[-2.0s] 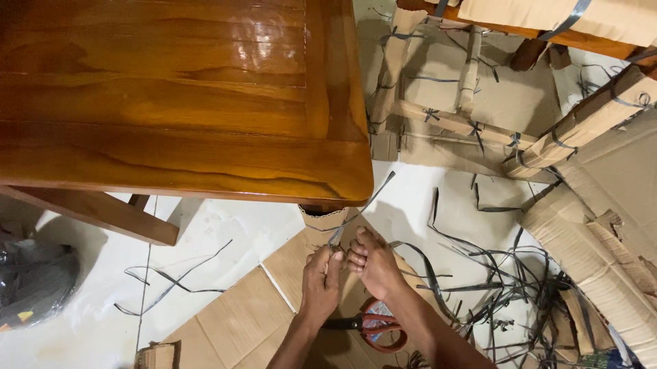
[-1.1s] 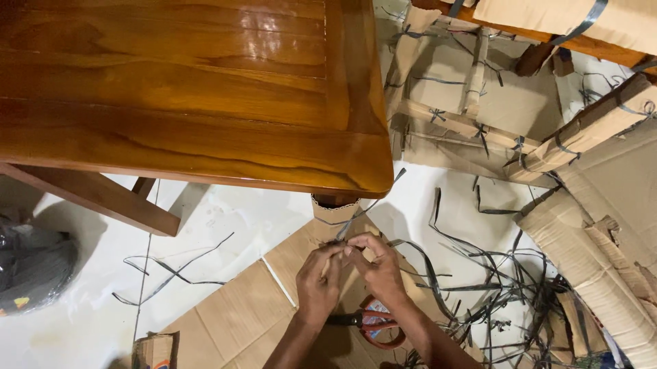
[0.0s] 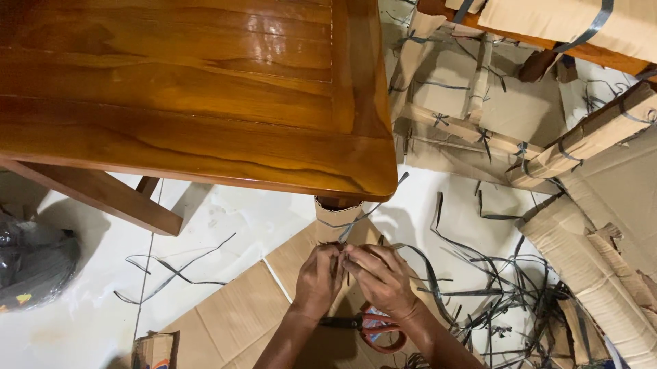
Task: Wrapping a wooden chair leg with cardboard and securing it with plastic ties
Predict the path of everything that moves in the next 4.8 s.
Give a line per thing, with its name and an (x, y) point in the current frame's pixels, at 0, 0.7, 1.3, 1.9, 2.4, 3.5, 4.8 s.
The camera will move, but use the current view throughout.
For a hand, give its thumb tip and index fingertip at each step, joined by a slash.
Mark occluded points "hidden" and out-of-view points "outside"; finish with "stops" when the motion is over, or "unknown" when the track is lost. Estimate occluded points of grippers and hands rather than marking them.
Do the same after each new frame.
right hand: (353, 266)/(345, 262) (355, 260)/(353, 253) (354, 254)/(356, 249) (352, 260)/(348, 249) (351, 260)/(350, 252) (352, 256)/(352, 254) (349, 257)/(343, 254)

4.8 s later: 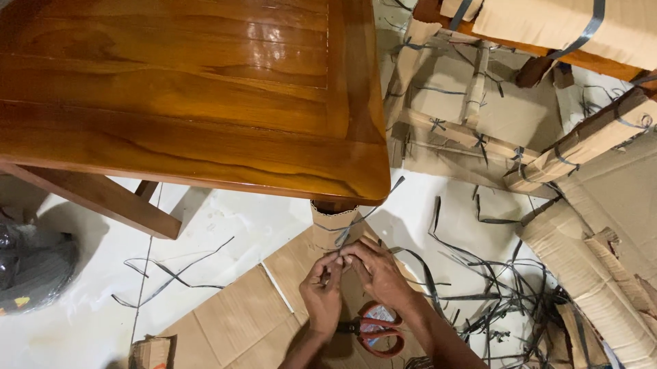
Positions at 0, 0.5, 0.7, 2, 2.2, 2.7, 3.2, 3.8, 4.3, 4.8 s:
gray plastic tie: (342, 257) (340, 257) (341, 256) (344, 245) (346, 250) (344, 249) (351, 242) (356, 241) stops
left hand: (340, 267)/(339, 256) (341, 267)/(340, 259) (343, 268)/(340, 258) (340, 264)/(336, 256) (345, 260)/(338, 257) (342, 257)/(336, 258) (336, 256)/(333, 259) (344, 263)/(332, 242) (340, 266)/(338, 256) (346, 257)/(344, 248)
right hand: (350, 260)/(344, 257) (351, 265)/(346, 260) (352, 265)/(347, 260) (359, 243)/(356, 236) (356, 252)/(355, 248) (354, 254)/(355, 259) (365, 240)/(359, 243) (345, 270)/(344, 245) (342, 269)/(341, 254) (372, 304)/(369, 286)

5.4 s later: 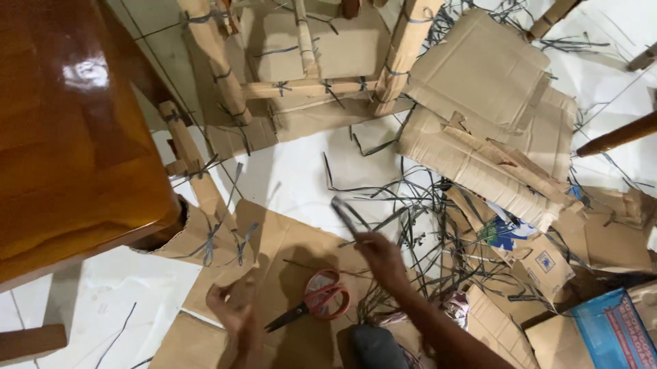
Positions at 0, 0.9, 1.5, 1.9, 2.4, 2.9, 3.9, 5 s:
wide black plastic strip: (347, 217) (424, 219) (346, 198) (342, 203) (380, 202) (367, 222) hidden (371, 228)
left hand: (245, 282)/(232, 287) (428, 232)/(428, 236) (324, 193)/(330, 196) (320, 209)/(326, 209) (329, 222)/(333, 223) (338, 241)/(341, 241) (364, 341)/(375, 344) (354, 254)/(352, 229)
right hand: (359, 247)/(356, 239) (415, 248)/(410, 246) (455, 255)/(458, 253) (397, 286)/(388, 270) (462, 222)/(462, 208) (436, 254)/(434, 262) (405, 264)/(405, 264) (380, 255)/(362, 234)

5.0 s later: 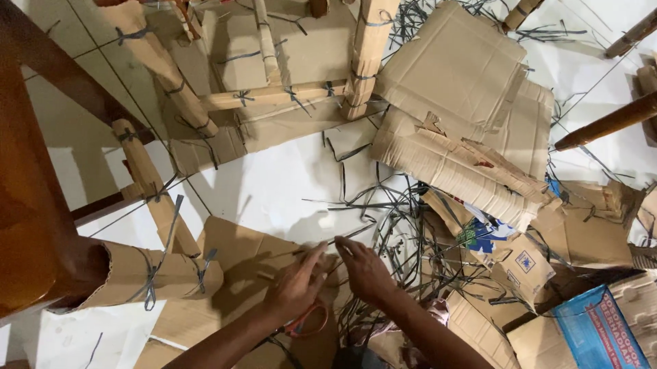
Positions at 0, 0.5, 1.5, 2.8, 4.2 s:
wide black plastic strip: (344, 237) (307, 266) (262, 289) (313, 233) (299, 226)
left hand: (324, 269)/(323, 241) (293, 262)/(288, 263) (212, 315)/(208, 321) (235, 312)/(234, 310) (311, 260)/(315, 246)
right hand: (356, 263)/(337, 242) (318, 277)/(320, 276) (295, 281)/(292, 274) (316, 251)/(317, 248) (357, 204)/(356, 194)

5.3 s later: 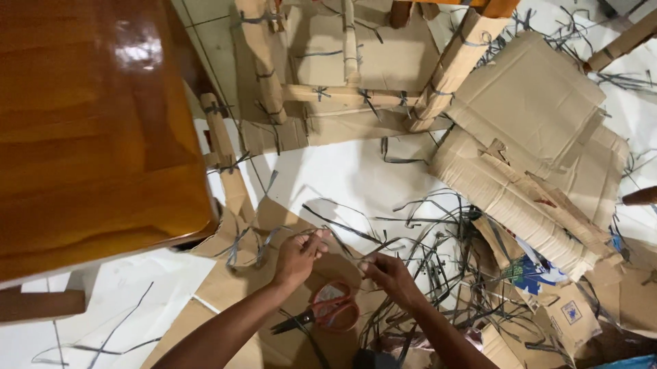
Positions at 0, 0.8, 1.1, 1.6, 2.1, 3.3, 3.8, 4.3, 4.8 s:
thin black plastic tie: (345, 250) (293, 274) (291, 209) (226, 235) (222, 248) (227, 262) (256, 272) (254, 275) (254, 280)
left hand: (319, 240)/(326, 238) (256, 293)/(258, 283) (244, 277)/(221, 248) (259, 269)/(231, 239) (209, 259)/(227, 233) (213, 273)/(216, 275) (248, 279)/(251, 276) (252, 278)/(257, 275) (256, 274)/(261, 274)
right hand: (364, 267)/(361, 274) (312, 272)/(321, 274) (307, 215)/(313, 219) (278, 237)/(272, 235) (286, 237)/(283, 237) (277, 248)/(277, 251) (270, 273)/(270, 271) (266, 281)/(260, 281) (256, 295)/(255, 298)

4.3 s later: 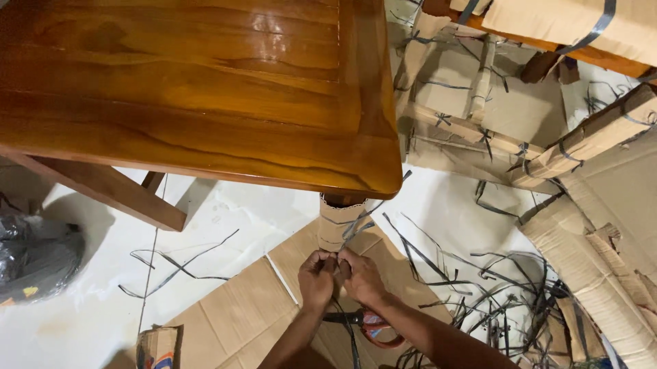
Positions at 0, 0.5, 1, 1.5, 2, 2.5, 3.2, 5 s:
left hand: (331, 259)/(336, 258) (335, 257)/(339, 258) (333, 261)/(337, 262) (337, 269)/(340, 272) (342, 262)/(346, 262) (340, 267)/(345, 265) (334, 257)/(340, 261) (379, 292)/(380, 297)
right hand: (344, 267)/(341, 265) (336, 275)/(334, 278) (334, 254)/(337, 253) (335, 258)/(339, 257) (349, 258)/(349, 256) (354, 257)/(346, 252) (351, 259)/(348, 254) (392, 341)/(391, 333)

